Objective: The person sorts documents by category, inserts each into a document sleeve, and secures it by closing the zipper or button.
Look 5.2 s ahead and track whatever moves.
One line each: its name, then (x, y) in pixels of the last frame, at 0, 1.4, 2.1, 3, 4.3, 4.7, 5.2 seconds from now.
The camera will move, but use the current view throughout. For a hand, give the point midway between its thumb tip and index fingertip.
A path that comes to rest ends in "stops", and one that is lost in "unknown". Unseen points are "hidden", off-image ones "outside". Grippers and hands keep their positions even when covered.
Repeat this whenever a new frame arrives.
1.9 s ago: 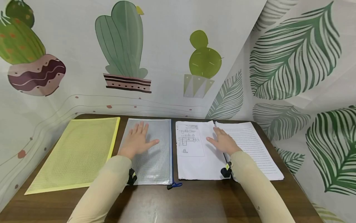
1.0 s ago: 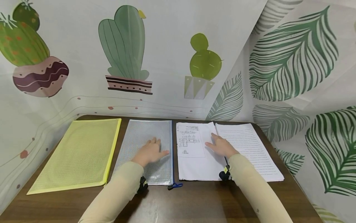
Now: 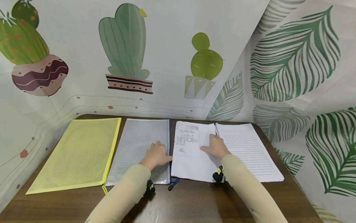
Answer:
white paper stack with diagram: (195, 151) (192, 150) (192, 150) (194, 144) (189, 147) stops
left hand: (168, 153) (166, 154) (165, 157) (163, 158) (164, 158) stops
right hand: (207, 141) (212, 139) (212, 145) (216, 142) (209, 144) (208, 144) (206, 143)

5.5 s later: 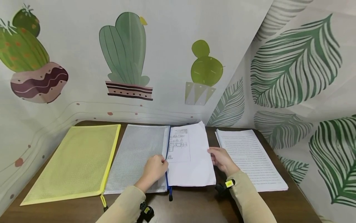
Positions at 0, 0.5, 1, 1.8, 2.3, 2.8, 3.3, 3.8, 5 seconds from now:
white paper stack with diagram: (187, 155) (187, 154) (185, 155) (185, 155) (185, 154) (183, 154) (183, 155) (180, 154) (178, 154)
right hand: (208, 150) (207, 150) (206, 150) (206, 151) (207, 150) (205, 151) (205, 151) (203, 151) (200, 152)

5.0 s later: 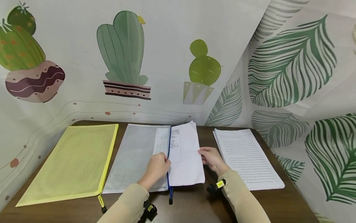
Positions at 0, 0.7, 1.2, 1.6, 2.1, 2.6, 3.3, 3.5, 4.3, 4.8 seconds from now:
white paper stack with diagram: (176, 154) (173, 153) (170, 153) (168, 153) (165, 153) (165, 153) (162, 153) (161, 153) (159, 154) (157, 154)
right hand: (198, 151) (194, 149) (192, 149) (191, 149) (189, 149) (188, 149) (185, 150) (185, 150) (183, 150) (181, 150)

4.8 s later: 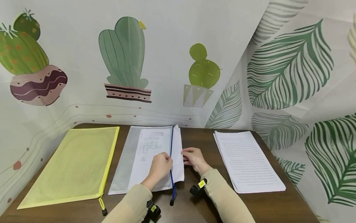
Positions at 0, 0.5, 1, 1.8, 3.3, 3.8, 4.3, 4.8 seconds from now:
white paper stack with diagram: (157, 156) (156, 156) (155, 157) (154, 156) (150, 157) stops
right hand: (182, 152) (180, 152) (179, 153) (177, 153) (173, 154) (175, 155) (174, 169) (172, 179)

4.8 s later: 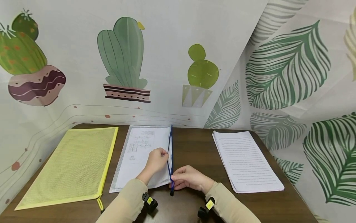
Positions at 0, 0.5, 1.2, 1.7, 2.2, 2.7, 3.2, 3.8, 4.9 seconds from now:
left hand: (168, 156) (168, 158) (171, 159) (174, 170) unknown
right hand: (171, 179) (172, 186) (177, 189) (177, 189) (176, 188) (175, 186) (175, 182) (174, 178) (174, 173)

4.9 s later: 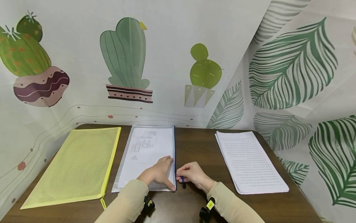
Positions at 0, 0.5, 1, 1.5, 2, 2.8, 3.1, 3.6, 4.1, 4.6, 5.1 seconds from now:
right hand: (177, 174) (176, 171) (176, 168) (176, 166) (176, 164) (176, 162) (176, 161) (177, 160) (177, 158) stops

